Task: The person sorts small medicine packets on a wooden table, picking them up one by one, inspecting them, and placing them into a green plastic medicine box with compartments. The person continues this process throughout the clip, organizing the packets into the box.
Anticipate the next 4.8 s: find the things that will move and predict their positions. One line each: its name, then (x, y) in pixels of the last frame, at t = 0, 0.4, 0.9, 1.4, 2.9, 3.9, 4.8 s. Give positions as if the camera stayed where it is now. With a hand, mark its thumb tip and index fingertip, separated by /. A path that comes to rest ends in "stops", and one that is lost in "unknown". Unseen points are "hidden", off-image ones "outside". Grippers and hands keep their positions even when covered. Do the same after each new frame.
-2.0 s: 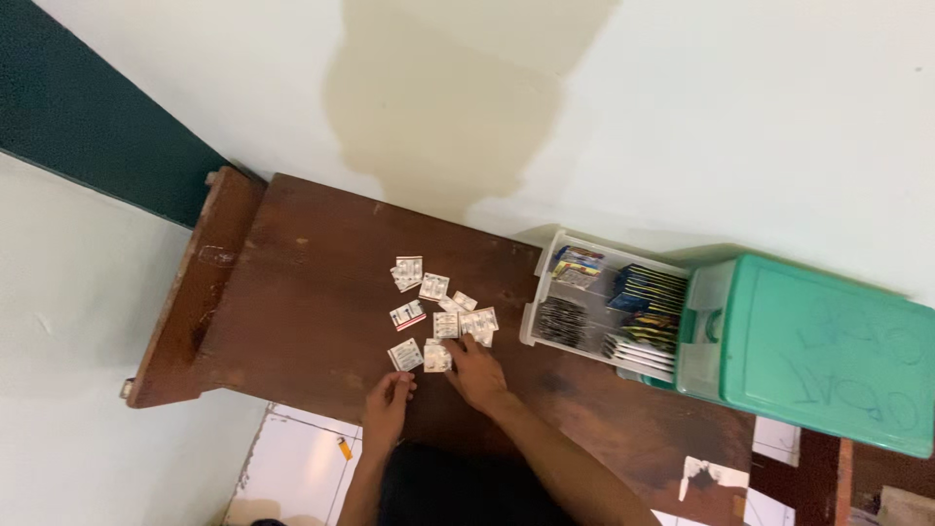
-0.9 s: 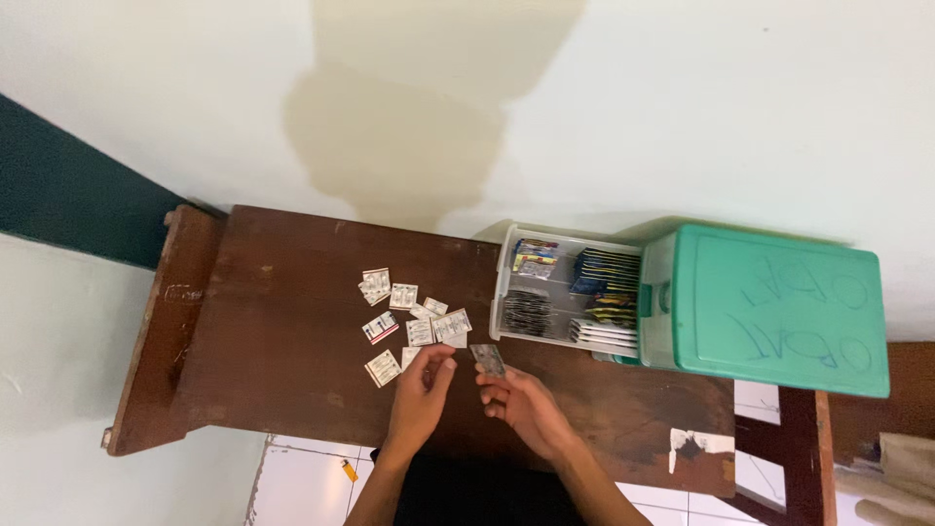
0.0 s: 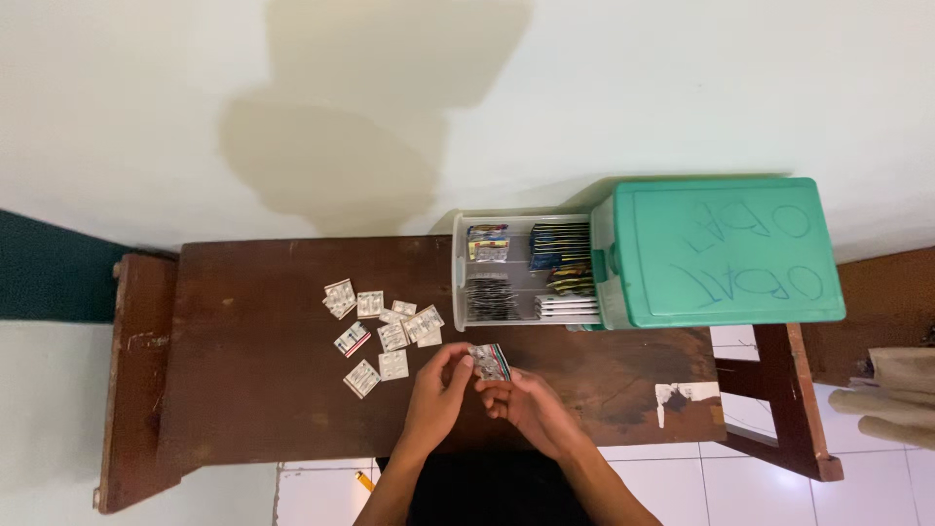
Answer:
silver blister packet with red and dark stripe: (489, 362) (434, 364) (416, 360) stops
long silver blister packet with yellow edge: (424, 323) (424, 323) (424, 323) (422, 315) (498, 331) (525, 336) (542, 351)
left hand: (470, 360)/(474, 353) (404, 369)/(406, 355) (352, 389)/(358, 380) (348, 391)/(356, 383) (491, 351)/(491, 348) (515, 357)/(516, 353) (517, 360)/(514, 355)
right hand: (517, 371)/(483, 372) (461, 359)/(449, 365) (436, 322)/(439, 307) (423, 327)/(422, 302) (512, 351)/(509, 340) (533, 354)/(530, 353) (568, 343)/(569, 322)

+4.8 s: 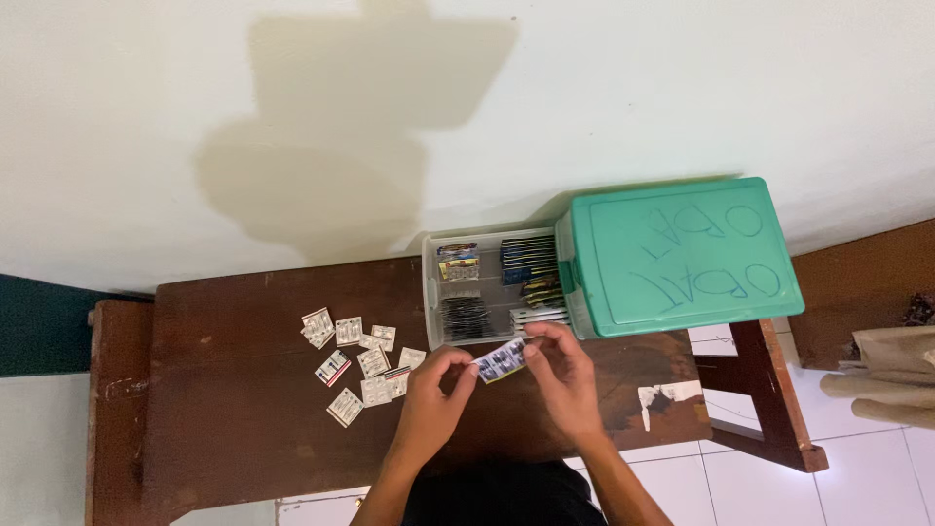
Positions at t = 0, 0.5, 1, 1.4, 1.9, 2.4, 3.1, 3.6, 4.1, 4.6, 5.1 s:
long silver blister packet with yellow edge: (501, 359) (480, 372) (466, 363) (455, 363) (451, 356) (452, 350) (449, 350) (449, 349) (454, 352) (451, 358) (463, 281)
left hand: (476, 370)/(474, 366) (456, 368)/(455, 367) (454, 369)/(453, 367) (452, 364)/(446, 366) (449, 356)/(446, 356) (444, 356)/(445, 356) (441, 355)/(442, 353) (443, 355)/(443, 358) (443, 357)/(446, 354) (439, 346)/(452, 343) (416, 312)/(422, 306)
right hand: (525, 349)/(525, 328) (504, 364)/(503, 354) (490, 357)/(489, 353) (474, 361)/(475, 352) (473, 352)/(469, 339) (476, 347)/(473, 338) (467, 356)/(465, 344) (467, 359)/(466, 350) (472, 359)/(467, 347) (471, 350)/(464, 339) (493, 289)/(490, 277)

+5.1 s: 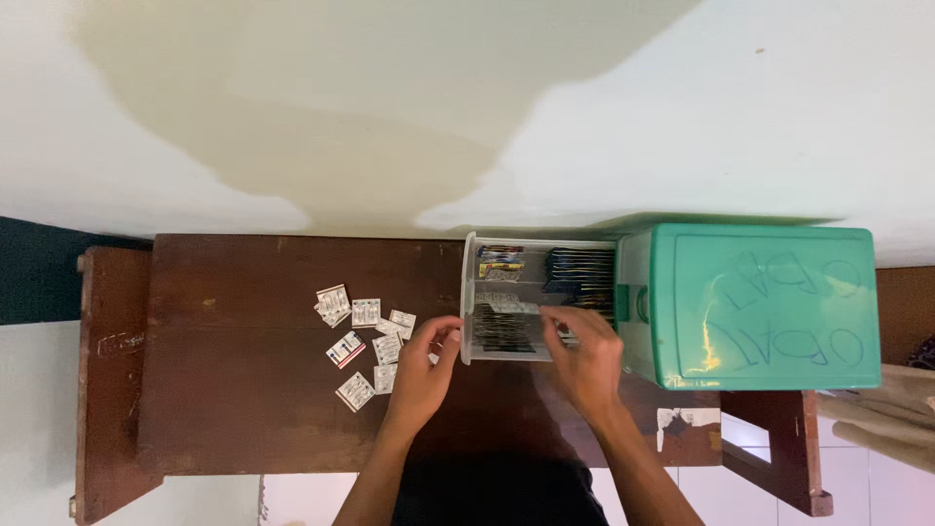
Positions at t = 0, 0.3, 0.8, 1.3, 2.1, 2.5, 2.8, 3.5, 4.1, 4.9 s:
long silver blister packet with yellow edge: (513, 304) (497, 295) (506, 302) (505, 321) (507, 293) (501, 290) (499, 289) (498, 298) hidden hidden
left hand: (459, 333)/(463, 323) (462, 328)/(465, 318) (465, 324)/(466, 311) (496, 339)/(490, 328) (485, 308)/(495, 295) (477, 299)/(487, 287) (481, 299)/(481, 282) (462, 314)/(457, 301) (406, 362)/(400, 348) (356, 395)/(341, 377)
right hand: (548, 320)/(547, 308) (525, 304)/(524, 293) (537, 313)/(537, 307) (515, 334)/(510, 330) (529, 311)/(528, 298) (519, 300)/(520, 292) (518, 302)/(517, 293) (524, 306)/(522, 297) (487, 370)/(485, 360) (432, 403)/(430, 390)

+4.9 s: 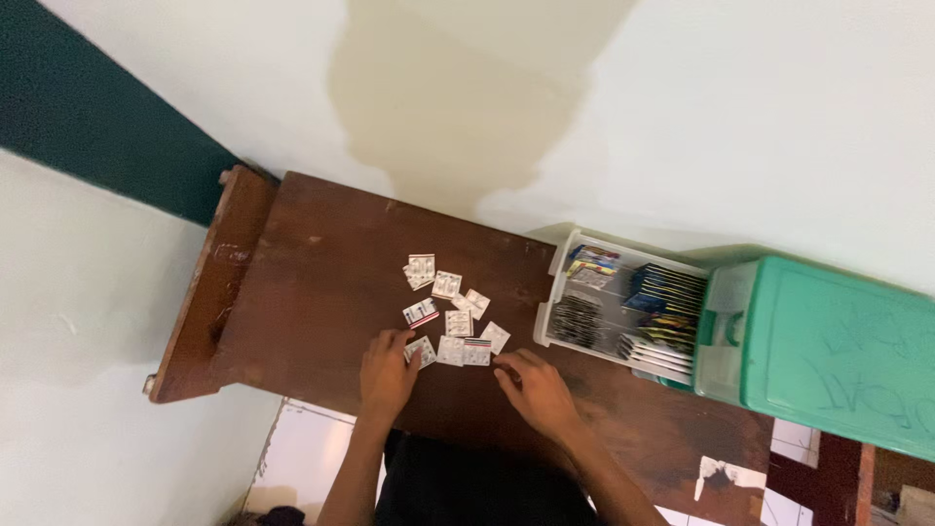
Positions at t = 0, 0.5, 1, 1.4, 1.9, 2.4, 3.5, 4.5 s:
small silver blister packet: (459, 323) (459, 323) (459, 323) (459, 323) (460, 315) (473, 339) (562, 372) (616, 313)
left hand: (418, 352)/(409, 332) (416, 368)/(402, 336) (420, 366)/(403, 334) (419, 368)/(403, 337) (419, 370)/(403, 340) (439, 335)/(428, 317) (558, 369)/(556, 372) (543, 362)/(548, 360)
right hand: (497, 374)/(497, 363) (478, 357)/(479, 336) (460, 328)/(464, 302) (459, 336)/(461, 303) (463, 336)/(476, 308) (470, 363)/(488, 336) (575, 389)/(574, 375) (641, 330)/(645, 320)

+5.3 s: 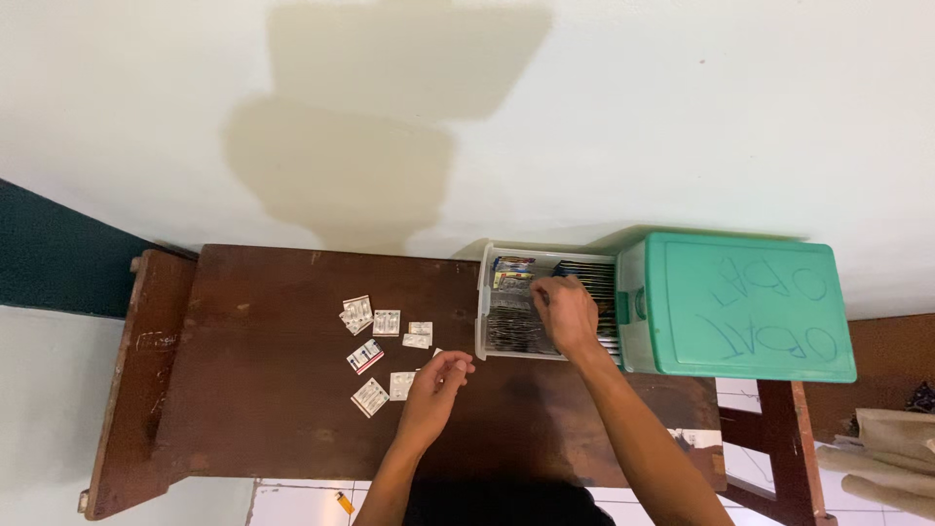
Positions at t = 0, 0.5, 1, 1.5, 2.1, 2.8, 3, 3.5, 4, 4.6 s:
small silver blister packet: (386, 323) (386, 323) (386, 323) (386, 323) (386, 323) (386, 323) (386, 323) (386, 323) (375, 325) (380, 341)
left hand: (464, 365)/(473, 362) (465, 360)/(473, 359) (464, 360)/(471, 358) (450, 363)/(458, 360) (401, 377)/(408, 374) (378, 393)/(381, 392) (373, 395)/(377, 395) (352, 399)/(357, 400) (343, 399)/(348, 400) (362, 386)/(366, 384)
right hand: (536, 294)/(535, 288) (534, 290)/(533, 283) (533, 287)/(536, 283) (511, 330)/(510, 323) (450, 386)/(450, 379) (428, 390)/(429, 384) (416, 379)/(418, 367) (381, 333)/(380, 306) (380, 337)/(382, 310) (384, 345)/(386, 336)

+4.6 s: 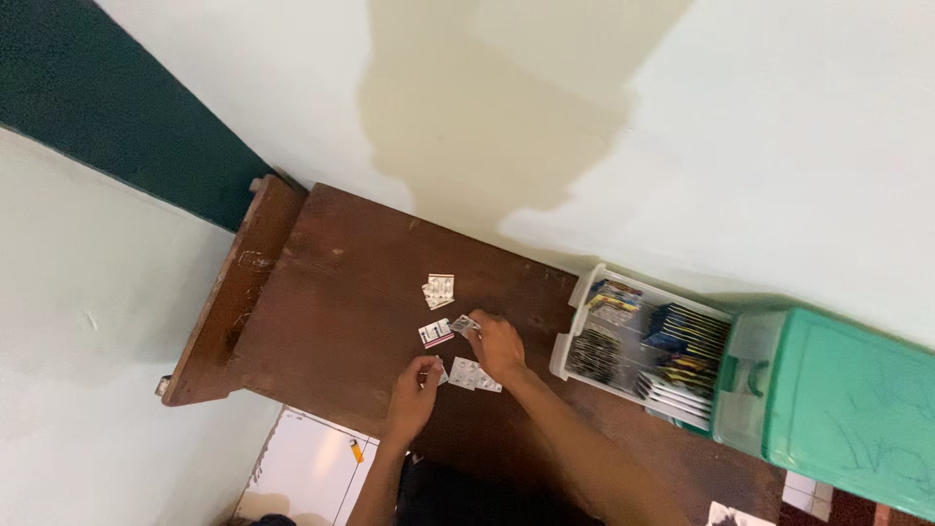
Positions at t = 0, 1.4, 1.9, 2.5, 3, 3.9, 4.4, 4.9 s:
small silver blister packet: (466, 326) (577, 401) (591, 403) (598, 411) (591, 405) (593, 403) (642, 346) (614, 330)
left hand: (438, 363)/(439, 362) (567, 403)/(570, 395) (591, 420)/(583, 418) (601, 420)/(594, 414) (592, 413)/(589, 411) (593, 413)/(585, 417) (573, 395)/(575, 393) (555, 387)/(560, 386)
right hand: (470, 331)/(473, 322) (593, 415)/(587, 375) (620, 420)/(632, 384) (627, 439)/(637, 410) (622, 433)/(618, 422) (630, 420)/(628, 415) (686, 362)/(691, 350) (651, 335)/(651, 328)

